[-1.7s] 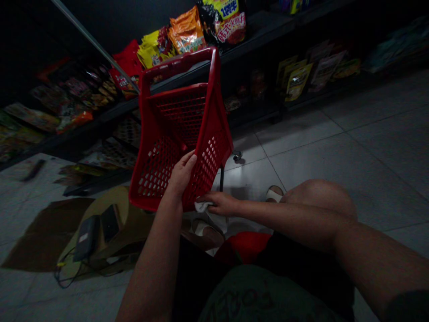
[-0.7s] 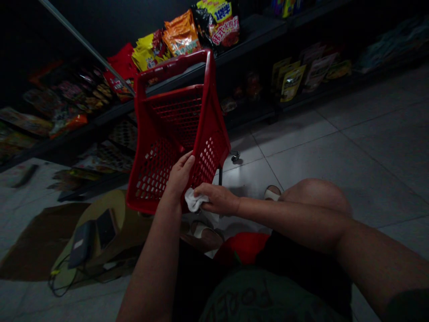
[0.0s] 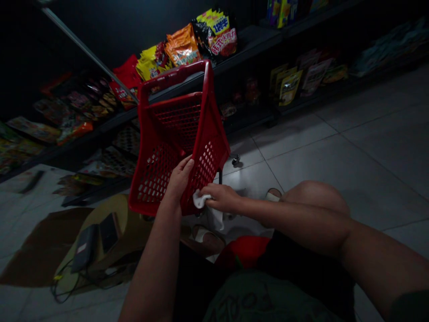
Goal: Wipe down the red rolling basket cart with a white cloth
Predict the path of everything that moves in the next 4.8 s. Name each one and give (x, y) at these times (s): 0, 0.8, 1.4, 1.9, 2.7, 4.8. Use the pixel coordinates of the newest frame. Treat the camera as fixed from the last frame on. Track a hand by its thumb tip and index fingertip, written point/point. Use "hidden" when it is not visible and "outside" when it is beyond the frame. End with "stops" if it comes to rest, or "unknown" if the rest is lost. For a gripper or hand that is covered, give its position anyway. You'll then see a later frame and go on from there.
red rolling basket cart: (180, 148) (175, 148) (173, 150) (172, 150) stops
white cloth: (201, 199) (197, 191) (194, 190) (198, 183) (206, 182) (211, 176)
right hand: (205, 200)/(198, 196) (202, 193)/(194, 187) (202, 195)/(192, 186) (205, 188)/(196, 179) (209, 183)/(201, 181) (210, 173)/(206, 167)

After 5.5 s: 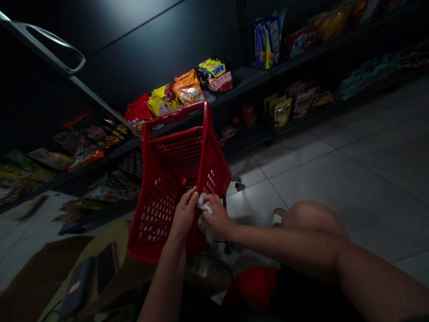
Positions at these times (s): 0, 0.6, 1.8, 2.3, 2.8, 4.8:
red rolling basket cart: (177, 182) (177, 185) (175, 192) (183, 191) (184, 183) hidden
white cloth: (204, 211) (197, 222) (218, 153) (226, 153) (225, 140) (218, 175)
left hand: (197, 193)/(197, 188) (185, 192)/(197, 189) (183, 202)/(201, 197) (194, 214)/(199, 202) (194, 176)/(203, 178) unknown
right hand: (206, 209)/(203, 201) (199, 221)/(194, 209) (219, 156)/(213, 146) (226, 150)/(223, 146) (230, 149)/(218, 142) (221, 184)/(215, 178)

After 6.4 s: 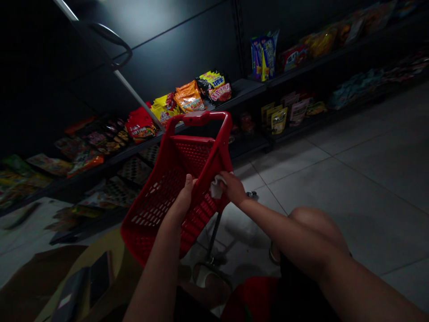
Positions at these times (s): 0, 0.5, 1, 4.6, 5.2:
red rolling basket cart: (180, 184) hidden hidden (177, 186) (174, 196)
white cloth: (217, 187) (215, 157) (212, 175) (221, 162) (221, 159)
right hand: (219, 185)/(214, 176) (222, 162)/(222, 151) (218, 178)/(213, 177) (222, 165)/(222, 152) (217, 167)/(210, 161)

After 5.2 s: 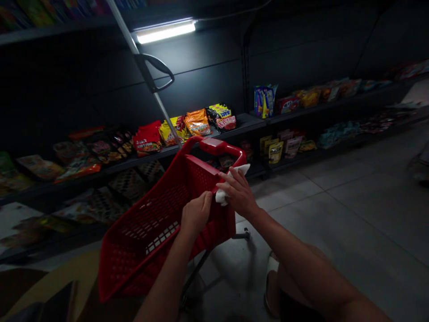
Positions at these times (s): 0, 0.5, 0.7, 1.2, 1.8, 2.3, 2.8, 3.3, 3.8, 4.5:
red rolling basket cart: (176, 217) (167, 219) (159, 225) (154, 226) (162, 226) (151, 233) (151, 231) (153, 231) (161, 227) (171, 227)
white cloth: (228, 185) (217, 189) (218, 185) (201, 227) (204, 168) (198, 175) (168, 252) (160, 248) (184, 228) (216, 179)
left hand: (209, 195)/(210, 201) (197, 207)/(202, 211) (193, 214)/(199, 223) (166, 234)/(162, 255) (164, 231)/(173, 247) (163, 240)/(163, 261) (152, 244)/(158, 261) (150, 243)/(155, 261) (160, 237)/(158, 259) (143, 239)/(148, 261)
right hand: (224, 192)/(217, 186) (207, 210)/(197, 202) (216, 195)/(211, 187) (199, 246)/(192, 233) (206, 168)/(201, 163) (198, 172)/(196, 173) (172, 251)/(167, 247) (175, 259)/(158, 278) (197, 222)/(185, 236) (211, 169)/(219, 175)

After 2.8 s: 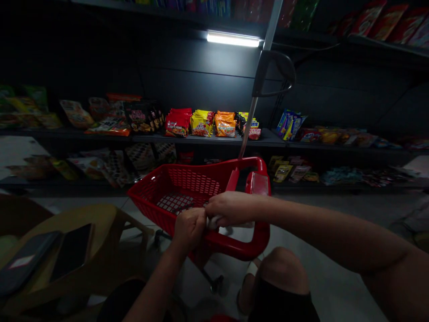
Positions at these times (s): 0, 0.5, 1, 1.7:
red rolling basket cart: (201, 202) (203, 202) (208, 202) (215, 204)
white cloth: (213, 221) (214, 216) (240, 207) (249, 179)
right hand: (217, 221)/(211, 217) (225, 227)/(213, 235) (250, 206)/(241, 212) (248, 170)/(252, 177)

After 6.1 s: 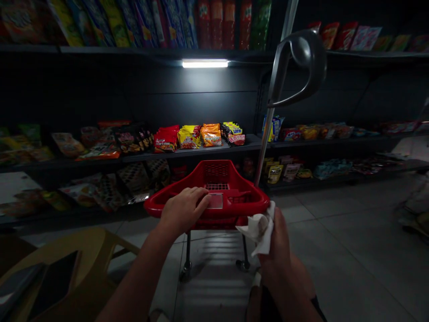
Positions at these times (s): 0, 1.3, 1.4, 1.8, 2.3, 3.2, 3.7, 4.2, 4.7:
red rolling basket cart: (211, 197) (189, 205) (188, 204) (186, 204) (187, 206) (190, 210) (188, 207) (188, 197) (186, 196)
white cloth: (259, 230) (229, 154) (229, 140) (227, 189) (226, 177) (224, 186) (224, 190) (225, 199) (216, 197)
left hand: (208, 196)/(209, 195) (169, 203)/(175, 202) (169, 203)/(175, 202) (165, 207)/(172, 204) (163, 208)/(169, 206) (163, 209)/(167, 207) (152, 204)/(162, 201) (204, 212)/(211, 204) (178, 223)/(187, 217)
right hand: (274, 212)/(268, 208) (224, 138)/(227, 136) (225, 121)/(228, 120) (228, 172)/(225, 171) (241, 156)/(225, 162) unknown

